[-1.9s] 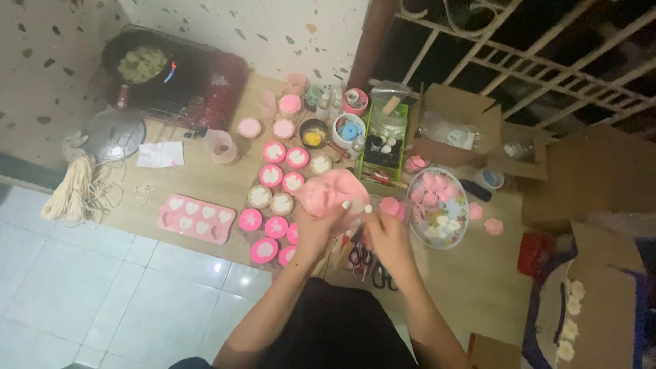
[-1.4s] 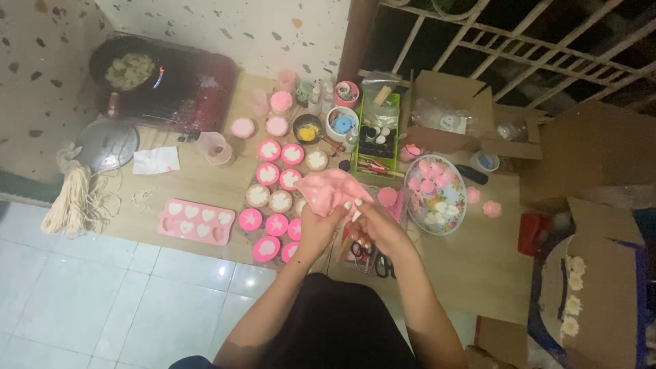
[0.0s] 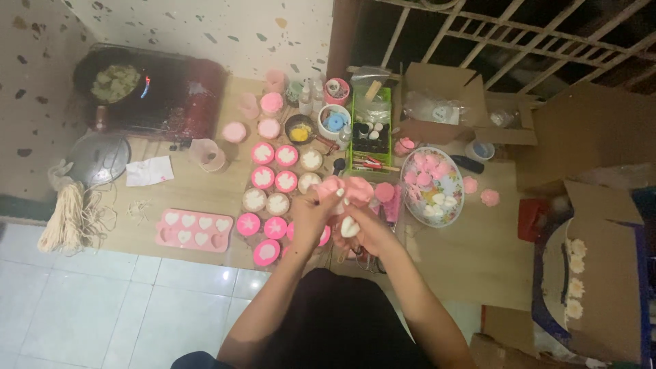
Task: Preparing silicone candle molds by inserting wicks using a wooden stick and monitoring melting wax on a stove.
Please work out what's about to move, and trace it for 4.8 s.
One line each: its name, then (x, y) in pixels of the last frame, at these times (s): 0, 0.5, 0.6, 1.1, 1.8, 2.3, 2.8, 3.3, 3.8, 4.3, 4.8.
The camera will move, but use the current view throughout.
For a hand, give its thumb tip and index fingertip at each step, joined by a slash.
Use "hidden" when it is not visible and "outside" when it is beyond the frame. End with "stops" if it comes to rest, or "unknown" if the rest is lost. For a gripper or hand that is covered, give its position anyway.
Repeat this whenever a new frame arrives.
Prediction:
pink silicone heart mold: (343, 195) (337, 192) (337, 191) (322, 189) (348, 192) (348, 191) (339, 196) (340, 191) (352, 192) (342, 197) (302, 215)
white wax heart: (348, 228) (350, 226) (352, 226) (429, 219) hidden hidden hidden hidden hidden hidden hidden
white wax heart: hidden hidden hidden (346, 190) (365, 194) (367, 205) (369, 216) (385, 237) (365, 234) (368, 236) (432, 221)
white wax heart: hidden hidden hidden (330, 209) (342, 206) (343, 211) (344, 217) (345, 204) (350, 210) (358, 221) hidden
left hand: (338, 193)/(338, 200) (332, 191)/(333, 203) (330, 189)/(331, 203) (292, 182)/(310, 172) (340, 194)/(340, 182) (353, 199)/(345, 193) (345, 198)/(341, 189) (338, 192)/(340, 186) (347, 203)/(347, 208) (341, 204)/(341, 208) (297, 224)/(292, 213)
right hand: (348, 205)/(334, 220) (342, 208)/(336, 216) (343, 209)/(338, 217) (432, 212)/(431, 216) (441, 201)/(445, 198) (371, 193)/(363, 217) (367, 203)/(362, 215) (381, 220)/(371, 225) (355, 204)/(354, 209) (361, 220)/(355, 227) (428, 208)/(426, 212)

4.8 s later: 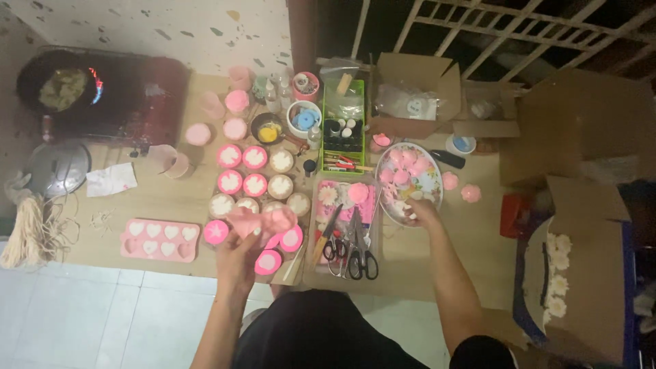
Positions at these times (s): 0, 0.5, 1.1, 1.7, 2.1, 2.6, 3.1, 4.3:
pink silicone heart mold: (261, 221) (251, 251) (214, 237) (264, 212) (172, 235) (124, 250) outside outside
left hand: (256, 232)/(251, 219) (245, 258)/(237, 243) (210, 253)/(191, 233) (230, 282)/(223, 261) (141, 247)/(174, 241) (88, 244)/(111, 233) outside outside
right hand: (406, 200)/(404, 204) (421, 195)/(425, 191) (368, 194)/(370, 191) (281, 210)/(275, 199) (182, 229)/(175, 218) (146, 244)/(150, 240) (142, 212)/(141, 211) (129, 213)/(129, 210)

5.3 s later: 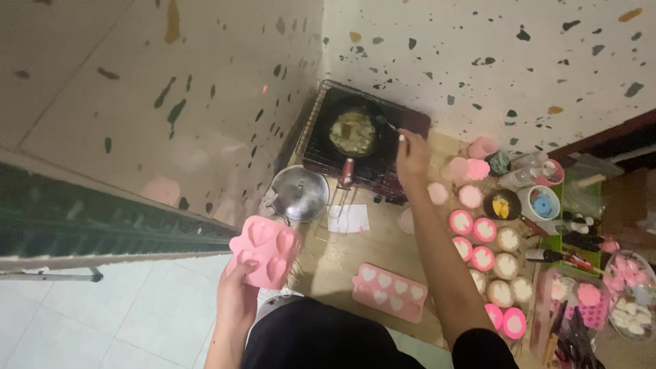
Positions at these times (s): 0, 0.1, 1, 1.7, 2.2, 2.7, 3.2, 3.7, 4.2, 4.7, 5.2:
pink silicone heart mold: (265, 251) (270, 255) (268, 249) (273, 252) (270, 256) (267, 260) (271, 268) (274, 274) (265, 276) (265, 277) (272, 277)
metal spoon: (391, 126) (385, 126) (366, 139) (367, 144) (371, 129) (360, 149) (384, 129) (378, 139) (365, 140) (362, 141) (387, 124)
left hand: (251, 265)/(255, 246) (249, 264)/(253, 246) (252, 258)/(257, 242) (254, 258)/(259, 243) (251, 264)/(257, 248) (251, 270)/(256, 251) (251, 278)/(256, 260) (253, 279)/(261, 261) (243, 286)/(251, 266) (243, 288)/(251, 269) (251, 285)/(258, 269)
right hand: (407, 138)/(406, 132) (397, 132)/(395, 127) (377, 147)/(374, 140) (382, 141)/(377, 138) (381, 139)/(380, 133) (370, 158)/(367, 152) (394, 147)/(392, 137) (391, 159)/(389, 147) (376, 142)/(375, 138) (369, 149)/(369, 145) (400, 149)/(398, 137)

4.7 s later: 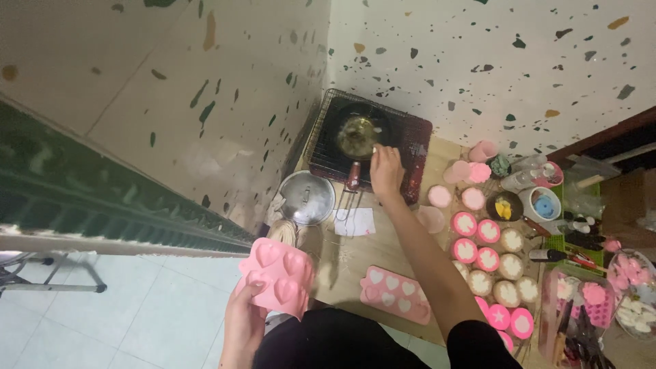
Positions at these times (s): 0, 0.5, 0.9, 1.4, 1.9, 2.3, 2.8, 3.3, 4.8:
pink silicone heart mold: (278, 276) (284, 276) (288, 274) (292, 273) (300, 279) (292, 294) (283, 295) (250, 282) (400, 228)
metal spoon: (369, 144) (394, 126) (378, 149) (475, 224) (436, 231) (436, 231) (436, 231) (436, 231) hidden
short thin wick: hidden hidden hidden hidden hidden hidden hidden (341, 256) (438, 241)
left hand: (257, 286)/(263, 268) (265, 284)/(270, 268) (266, 282)/(272, 263) (272, 278)/(278, 259) (281, 282)/(285, 264) (265, 299)/(269, 277) (257, 304)/(261, 283) (234, 296)/(233, 270) (381, 232)/(388, 212)
right hand: (376, 151)/(375, 147) (406, 150)/(404, 138) (388, 162)/(385, 151) (491, 224)/(482, 221) (412, 235)/(404, 238) (406, 212)/(386, 214) (407, 213)/(390, 214) (349, 254)/(348, 254) (458, 250)/(459, 241)

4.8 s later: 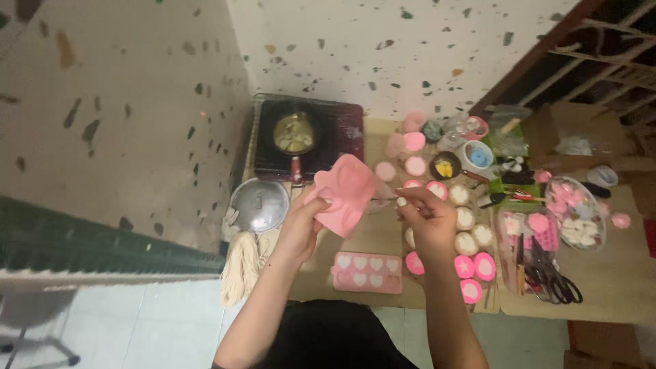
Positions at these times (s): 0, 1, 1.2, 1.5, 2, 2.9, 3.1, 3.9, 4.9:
pink silicone heart mold: (343, 195) (365, 214) (361, 213) (362, 218) (364, 219) (362, 212) (363, 211) (367, 209) (368, 221)
short thin wick: (384, 199) (386, 199) (382, 200) (379, 202) (378, 202) (384, 201) (385, 201) (383, 207) (387, 213)
left hand: (325, 203)/(331, 183) (364, 197)/(370, 196) (362, 193)/(370, 192) (358, 193)/(364, 195) (358, 194)/(365, 193) (361, 194)/(369, 190) (361, 196)/(368, 193) stops
right hand: (404, 202)/(402, 194) (397, 206)/(399, 198) (392, 205)/(396, 198) (389, 210)/(392, 199) (386, 208)/(390, 198) (397, 207)/(400, 198) (396, 208)/(398, 199) (391, 207)/(394, 199) (399, 213)/(398, 204)

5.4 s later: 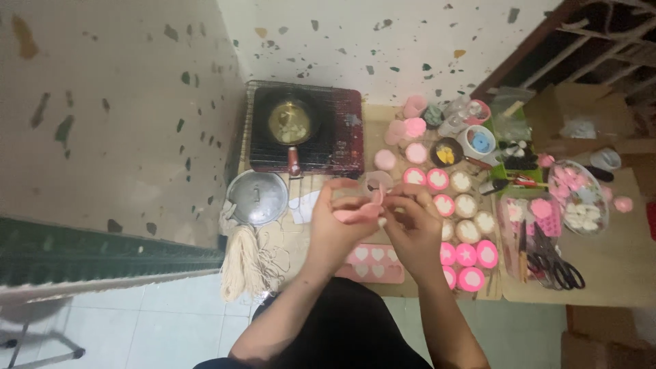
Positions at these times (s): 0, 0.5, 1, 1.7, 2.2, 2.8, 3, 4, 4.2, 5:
pink silicone heart mold: (361, 210) (353, 220) (315, 244) (255, 276) (267, 239) (379, 238) (394, 231) (447, 252) (442, 252) (425, 246)
long wooden skewer: hidden hidden hidden hidden hidden (467, 281) (482, 279) (597, 251) (593, 247) (576, 278)
left hand: (383, 222)/(359, 186) (363, 227)/(354, 199) (319, 247)/(308, 221) (251, 273)/(238, 251) (256, 237)/(249, 224) (364, 228)/(358, 213) (390, 221)/(384, 207) (448, 236)/(448, 216) (442, 237)/(442, 219) (427, 231)/(428, 211)
right hand: (383, 210)/(383, 201) (380, 224)/(377, 215) (331, 243)/(327, 237) (345, 179)/(336, 181) (348, 248)/(345, 250) (472, 288)/(476, 290) (480, 291)/(483, 293) (487, 238)/(502, 234) (481, 239)/(497, 235) (461, 234)/(474, 230)

